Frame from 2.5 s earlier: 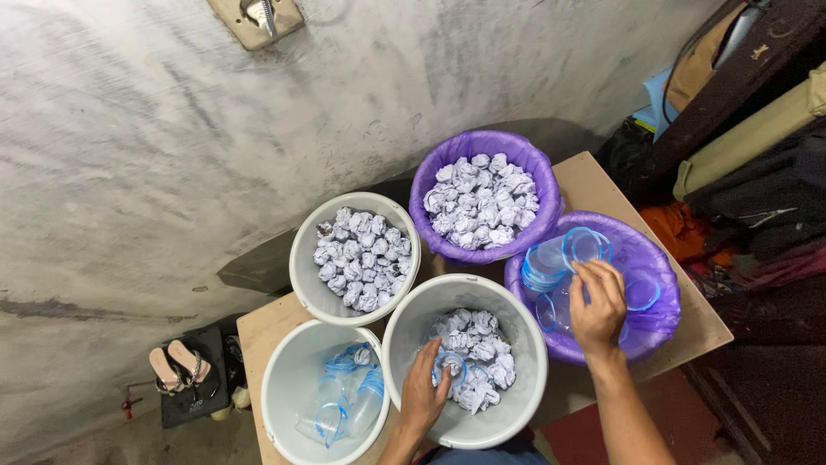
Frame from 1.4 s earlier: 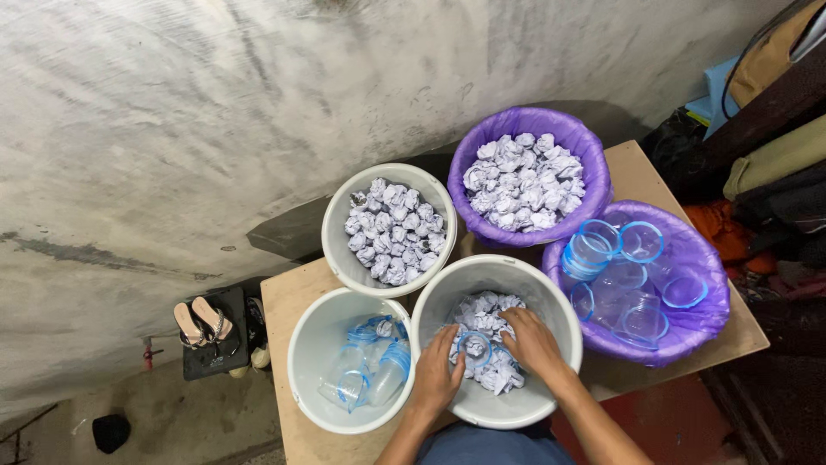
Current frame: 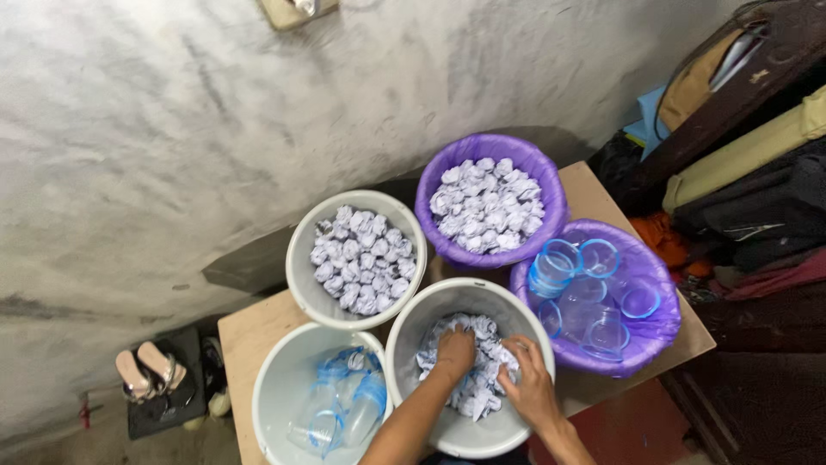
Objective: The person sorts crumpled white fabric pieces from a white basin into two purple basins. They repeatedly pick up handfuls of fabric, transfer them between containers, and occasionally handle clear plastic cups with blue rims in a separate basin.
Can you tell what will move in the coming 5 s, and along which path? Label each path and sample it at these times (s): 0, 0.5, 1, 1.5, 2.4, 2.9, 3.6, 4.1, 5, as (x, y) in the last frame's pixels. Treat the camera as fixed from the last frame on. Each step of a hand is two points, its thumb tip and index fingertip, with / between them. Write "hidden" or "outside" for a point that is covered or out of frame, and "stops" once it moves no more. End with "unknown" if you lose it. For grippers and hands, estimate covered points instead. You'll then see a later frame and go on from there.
crumpled white ball: (508, 362) (515, 359) (498, 359) (490, 277) hidden hidden hidden hidden hidden
crumpled white ball: hidden hidden (427, 370) (426, 376) (441, 368) (468, 288) hidden hidden hidden
left hand: (472, 346)/(469, 337) (463, 352)/(466, 336) (432, 382)/(415, 356) (430, 390)/(414, 363) (441, 382)/(433, 356) (467, 300)/(461, 273) (436, 293)/(422, 263) (406, 349)/(390, 324) (369, 343)/(355, 319)
right hand: (502, 367)/(504, 343) (508, 369)/(512, 343) (492, 371)/(495, 343) (484, 291)/(489, 259) (507, 354)/(510, 336) (506, 344)/(509, 332) (514, 349)/(517, 335) (513, 343)/(517, 331) (391, 307)/(393, 290)

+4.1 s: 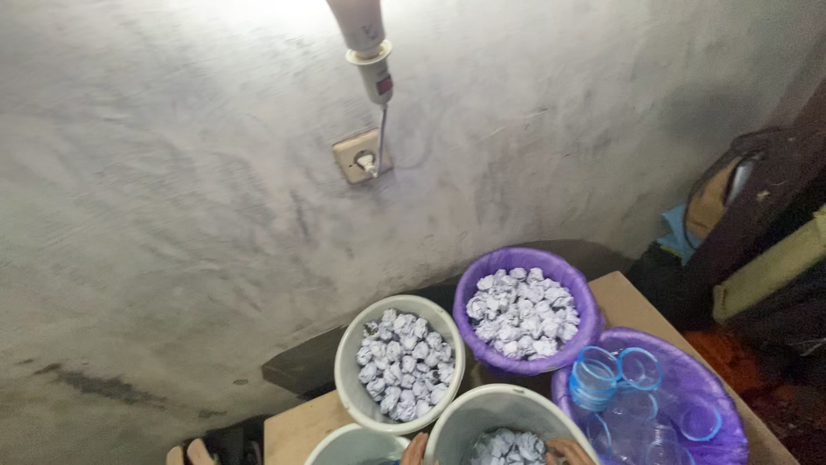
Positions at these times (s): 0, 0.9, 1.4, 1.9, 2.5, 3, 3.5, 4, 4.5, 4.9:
crumpled white ball: hidden hidden hidden hidden hidden hidden (427, 357) (489, 451) (515, 437) (523, 297)
crumpled white ball: hidden hidden hidden hidden hidden hidden (387, 407) (395, 461) (447, 464) outside
left hand: (441, 437)/(425, 409) (404, 429)/(391, 403) (407, 434)/(392, 403) (408, 430)/(392, 402) (389, 373)/(378, 362) (375, 363)/(376, 356) (394, 412)/(383, 396) (409, 449)/(397, 428) (459, 460)/(450, 434) outside/(456, 438)
right hand: (551, 436)/(554, 422) (425, 390)/(428, 374) (404, 357)/(393, 334) (396, 364)/(385, 331) (422, 369)/(421, 353) (424, 371)/(424, 353) (420, 366)/(426, 348) (479, 450)/(488, 426) (507, 436)/(515, 413) (528, 377)/(546, 344)

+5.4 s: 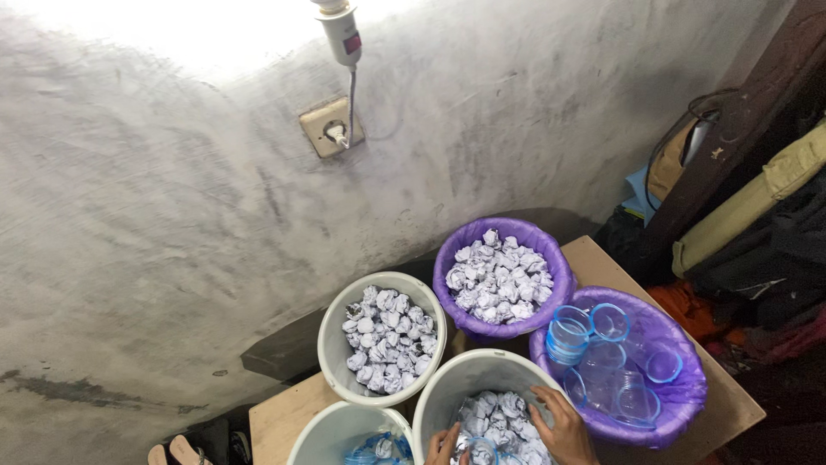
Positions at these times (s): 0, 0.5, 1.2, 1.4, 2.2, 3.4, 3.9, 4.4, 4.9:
clear plastic cup with blue rim: (483, 452) (483, 452) (483, 452) (483, 452) (483, 452) (477, 434) (490, 447) stops
crumpled white ball: (462, 442) (475, 381) hidden hidden hidden hidden hidden hidden hidden
crumpled white ball: (481, 455) (481, 455) (481, 455) (481, 455) (481, 455) (465, 441) (478, 449) stops
left hand: (470, 444)/(460, 413) (480, 388)/(471, 368) (473, 372)/(461, 347) (465, 421)/(458, 399) (466, 456)/(464, 436) (468, 459)/(459, 428) (485, 462)/(472, 431) stops
right hand: (531, 407)/(534, 387) (536, 403)/(537, 387) (537, 401)/(538, 387) (539, 400)/(540, 387) (499, 434)/(498, 410) (505, 429)/(502, 417) (498, 450)/(487, 440) (499, 456)/(491, 445) (494, 452)/(486, 439)

